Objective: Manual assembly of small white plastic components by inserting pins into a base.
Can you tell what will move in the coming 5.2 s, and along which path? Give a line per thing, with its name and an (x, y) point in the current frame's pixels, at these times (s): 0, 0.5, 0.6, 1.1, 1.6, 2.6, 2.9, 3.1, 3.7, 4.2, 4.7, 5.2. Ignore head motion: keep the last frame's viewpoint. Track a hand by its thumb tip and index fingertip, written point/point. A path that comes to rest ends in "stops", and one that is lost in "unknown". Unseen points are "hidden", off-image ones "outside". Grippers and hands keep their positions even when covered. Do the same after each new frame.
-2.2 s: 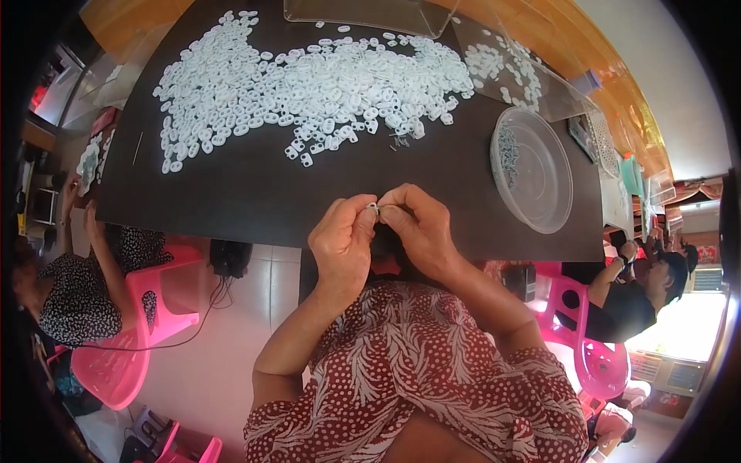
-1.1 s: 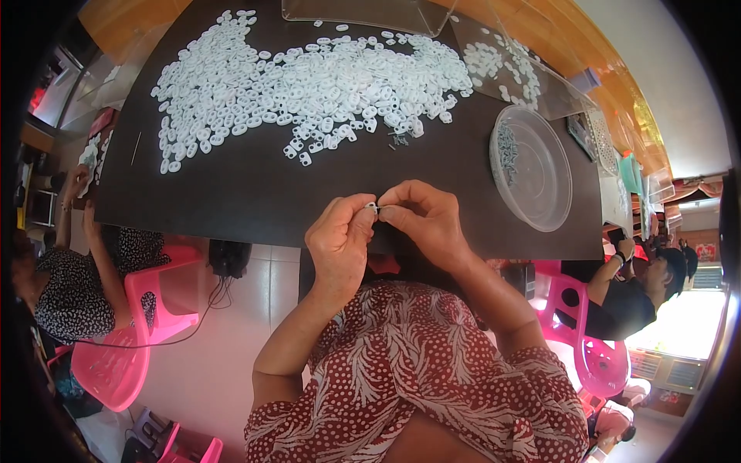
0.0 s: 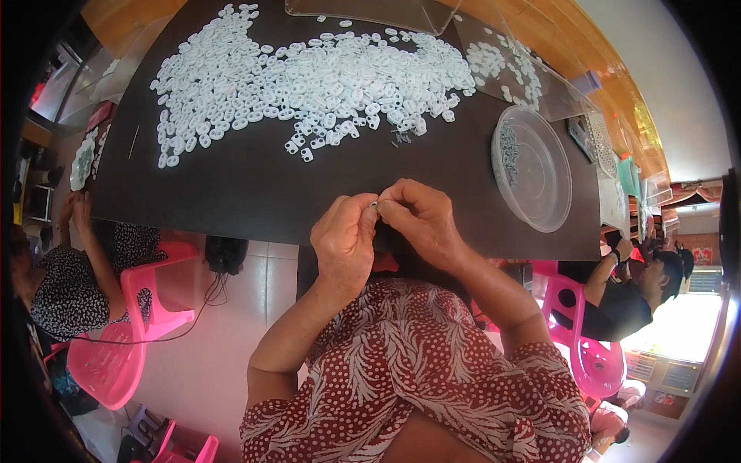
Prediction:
white oval plastic cap: hidden hidden hidden hidden hidden (414, 165) (403, 183) (396, 196) (400, 201) (396, 196) (389, 197) (383, 201)
right hand: (386, 205)/(386, 207) (385, 206)/(383, 201) (385, 205)/(386, 202) (386, 206)/(387, 201) (379, 209)/(380, 208) (422, 158)/(420, 156) (411, 180)/(404, 168) (405, 195)/(397, 180) (407, 196)/(395, 194) (406, 193)/(397, 185) (398, 196)/(392, 188) (396, 202)/(387, 193)

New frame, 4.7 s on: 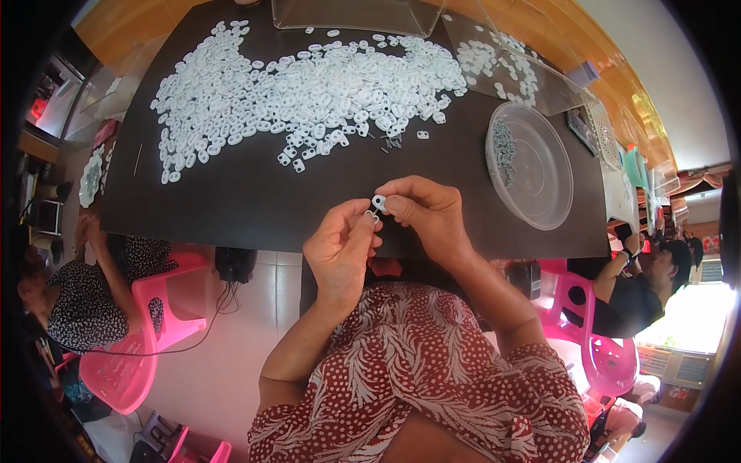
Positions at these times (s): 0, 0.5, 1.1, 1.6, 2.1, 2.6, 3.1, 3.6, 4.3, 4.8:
white plastic two-hole base: (370, 216) (372, 213) (375, 211) (368, 210) (375, 212) (374, 216) (371, 222) (373, 226) (383, 220) (556, 36)
white oval plastic cap: (380, 203) (374, 206) (376, 207) (370, 207) (376, 207) (373, 210) (370, 216) (373, 222) (383, 219) (556, 36)
left hand: (368, 216)/(368, 202) (370, 214)/(366, 195) (369, 212)/(367, 192) (360, 208)/(362, 195) (368, 211)/(369, 193) (368, 219)/(368, 197) (362, 224)/(364, 206) (362, 234)/(365, 215) (367, 226)/(374, 211) (346, 178)/(345, 169)
right hand: (389, 201)/(382, 194) (387, 207)/(378, 198) (385, 215)/(377, 200) (381, 222)/(381, 198) (383, 219)/(386, 196) (380, 223)/(383, 198) (377, 227)/(380, 202) (376, 228)/(381, 208) (389, 219)/(392, 206) (554, 36)/(556, 32)

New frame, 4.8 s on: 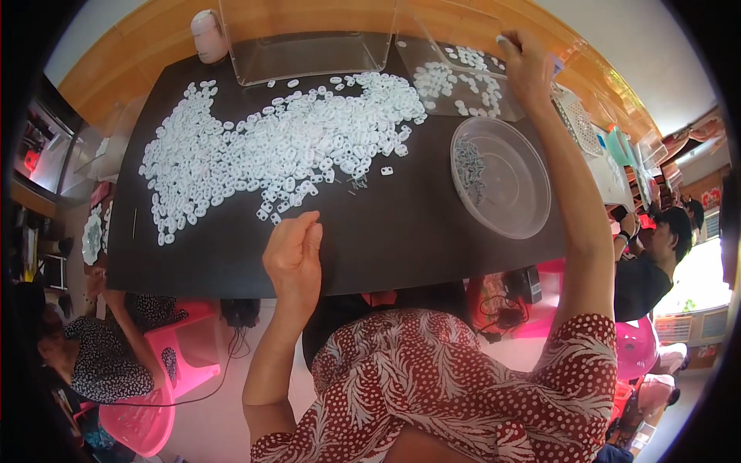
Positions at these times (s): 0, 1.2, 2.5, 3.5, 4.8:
white plastic two-hole base: (387, 170) (324, 206) (335, 236) (342, 247) (340, 239)
left hand: (318, 226)/(315, 218) (324, 208)/(323, 201) (335, 239)/(336, 227) (342, 247)/(343, 241) (337, 237)/(339, 229)
right hand: (499, 41)/(501, 36) (402, 191)/(402, 186) (356, 235)/(356, 224) (352, 245)/(352, 236) (411, 146)/(408, 139)

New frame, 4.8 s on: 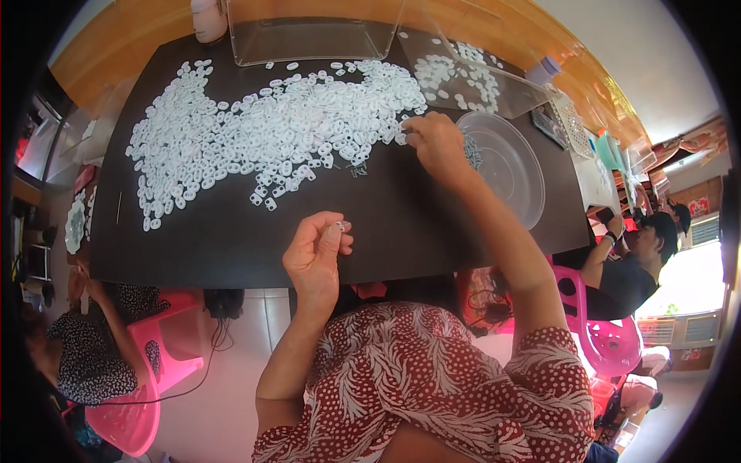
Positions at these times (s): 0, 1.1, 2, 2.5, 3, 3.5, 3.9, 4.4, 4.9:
white plastic two-hole base: (339, 226) (343, 228) (345, 234) (344, 235) (346, 237) (350, 237) (348, 243) (347, 247) (346, 249)
white oval plastic cap: (405, 125) (357, 213) (345, 226) (344, 231) (348, 232) (350, 233) (350, 237) (346, 239) (345, 245)
left hand: (335, 224)/(337, 216) (337, 225)/(336, 216) (343, 237)/(335, 217) (338, 237)/(338, 218) (339, 238)/(338, 221) (340, 240)/(340, 222) (340, 246)/(343, 227) (340, 249)/(342, 227) (335, 251)/(337, 234)
right hand: (410, 136)/(408, 129) (367, 213)/(361, 204) (356, 224)/(351, 217) (355, 237)/(348, 231) (356, 250)/(352, 230) (361, 244)/(358, 224) (359, 247)/(356, 227) (359, 250)/(352, 229) (353, 253)/(351, 232)

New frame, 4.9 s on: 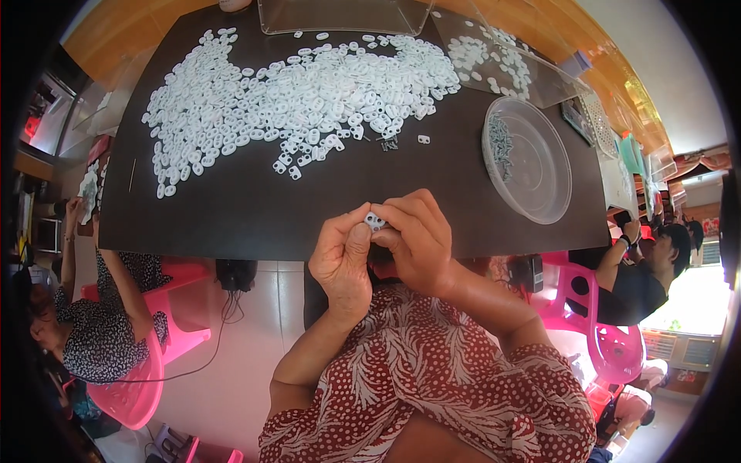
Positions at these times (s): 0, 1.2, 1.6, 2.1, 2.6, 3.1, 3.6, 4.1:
white plastic two-hole base: (374, 225) (371, 232) (373, 232) (371, 239) (419, 191) hidden hidden hidden
white oval plastic cap: (374, 220) (369, 226) (373, 228) (371, 238) (419, 191) hidden hidden hidden
white plastic two-hole base: (424, 139) (424, 139) (424, 139) (424, 139) (424, 139) (417, 155) (408, 173) (399, 194)
left hand: (363, 226)/(366, 208) (354, 236)/(358, 220) (361, 236)/(361, 217) (362, 247)/(366, 231) (387, 219)/(384, 195) (425, 157)/(431, 147) (423, 163)/(428, 156) (390, 203)/(389, 192)
right hand: (380, 230)/(381, 206) (376, 236)/(376, 213) (375, 237)/(382, 215) (372, 239)/(378, 225) (423, 199)/(431, 190) (546, 42)/(551, 38) (467, 135)/(468, 126) (417, 183)/(416, 176)

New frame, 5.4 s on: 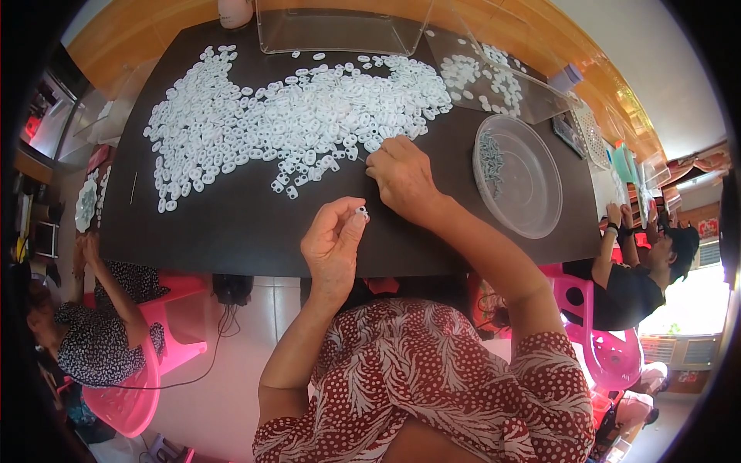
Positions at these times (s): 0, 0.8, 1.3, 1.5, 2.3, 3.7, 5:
left hand: (362, 216)/(360, 200) (363, 214)/(363, 208) (368, 222)/(367, 215) (369, 223)/(368, 222) (364, 222)/(364, 217) stops
right hand: (375, 170)/(375, 166) (384, 215)/(384, 201) (381, 221)/(381, 207) (380, 221)/(380, 209) (376, 221)/(377, 211) (414, 134)/(401, 122) (419, 168)/(416, 165)

